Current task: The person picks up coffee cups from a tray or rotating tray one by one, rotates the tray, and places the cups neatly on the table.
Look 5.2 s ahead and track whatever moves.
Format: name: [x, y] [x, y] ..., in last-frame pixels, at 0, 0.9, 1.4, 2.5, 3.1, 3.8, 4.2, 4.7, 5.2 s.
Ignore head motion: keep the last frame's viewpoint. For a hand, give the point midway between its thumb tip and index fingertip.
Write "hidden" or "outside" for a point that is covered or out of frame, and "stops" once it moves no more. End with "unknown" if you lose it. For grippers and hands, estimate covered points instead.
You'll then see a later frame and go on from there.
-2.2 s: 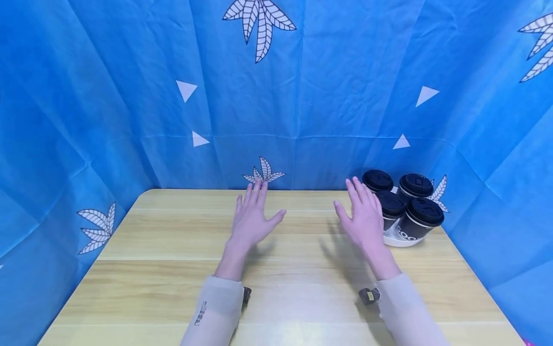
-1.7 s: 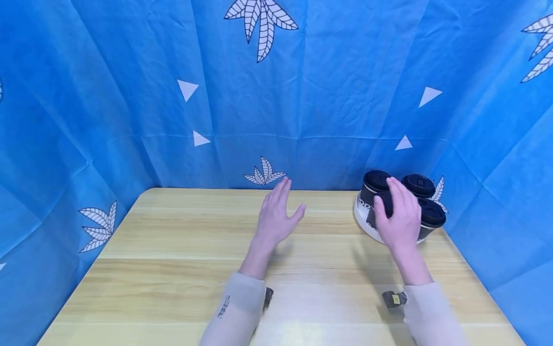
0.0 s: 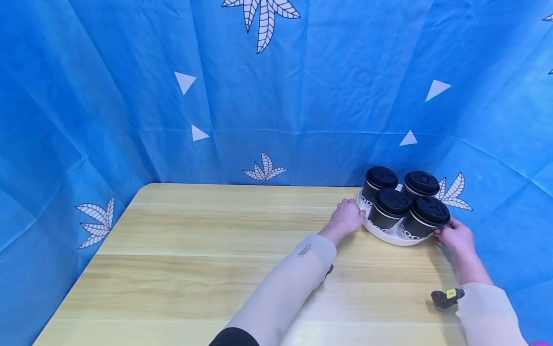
round white tray: [397, 221] [390, 221] [366, 219] [302, 214] [281, 213] stops
black lidded coffee cup: [389, 209] [378, 208] [356, 208] [288, 204] [265, 207] stops
black lidded coffee cup: [424, 217] [414, 218] [392, 216] [322, 207] [299, 207] stops
left hand: [358, 209] [350, 212] [330, 212] [267, 210] [243, 212] [243, 211] [242, 206] [243, 201] [252, 204]
right hand: [439, 223] [426, 226] [402, 223] [334, 209] [313, 207] stops

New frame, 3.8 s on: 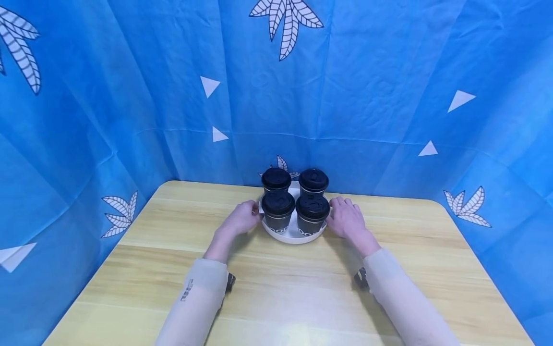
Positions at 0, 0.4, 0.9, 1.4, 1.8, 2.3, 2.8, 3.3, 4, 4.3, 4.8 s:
left hand: [257, 213] [256, 207] [258, 203] [266, 206] [270, 209] [272, 210] [272, 210] [271, 210] [270, 208] [269, 206] [266, 201]

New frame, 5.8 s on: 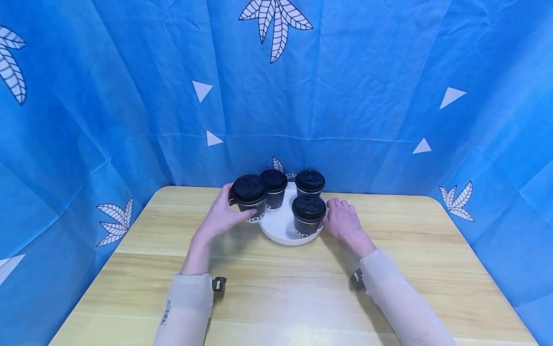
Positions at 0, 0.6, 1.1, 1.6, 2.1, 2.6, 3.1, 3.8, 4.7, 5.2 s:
black lidded coffee cup: [250, 197] [234, 195] [219, 193] [206, 191] [192, 189] [182, 191] [176, 192] stops
left hand: [243, 198] [227, 195] [211, 194] [198, 192] [184, 190] [173, 191] [166, 193] [165, 196] [161, 188] [174, 183]

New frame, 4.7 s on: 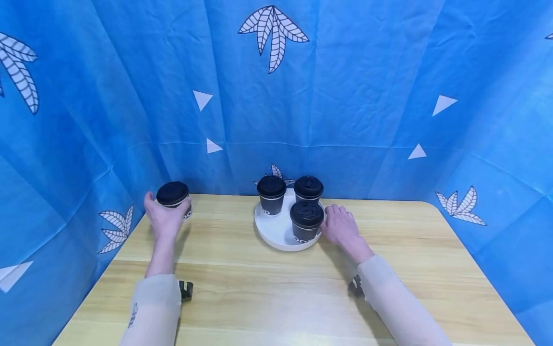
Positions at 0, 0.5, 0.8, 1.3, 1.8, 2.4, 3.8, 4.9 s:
black lidded coffee cup: [306, 220] [306, 220] [306, 220] [306, 220] [306, 220] [306, 220] [302, 222] [294, 223]
left hand: [162, 194] [175, 188] [185, 189] [217, 193] [240, 202] [253, 218] stops

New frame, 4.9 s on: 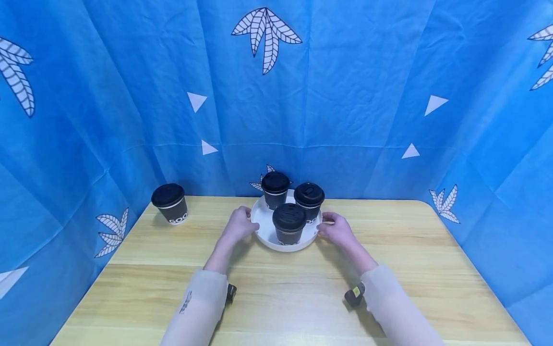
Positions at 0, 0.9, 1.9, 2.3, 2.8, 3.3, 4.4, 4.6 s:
black lidded coffee cup: [289, 223] [282, 224] [278, 222] [275, 222] [273, 220] [270, 219] [266, 216] [265, 216]

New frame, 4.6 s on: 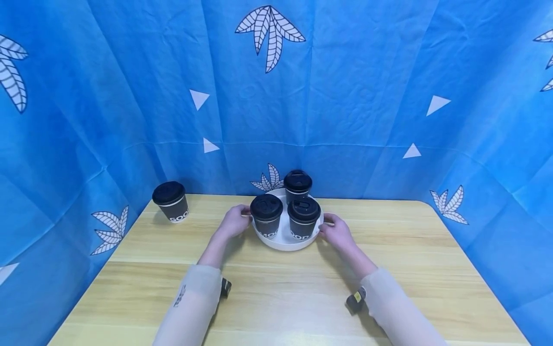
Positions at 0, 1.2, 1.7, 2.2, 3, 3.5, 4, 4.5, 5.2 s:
black lidded coffee cup: [266, 215] [263, 209] [262, 207] stops
left hand: [246, 215] [246, 211] [244, 218] [250, 221] [249, 219] [248, 217] [246, 204] [254, 201] [257, 202]

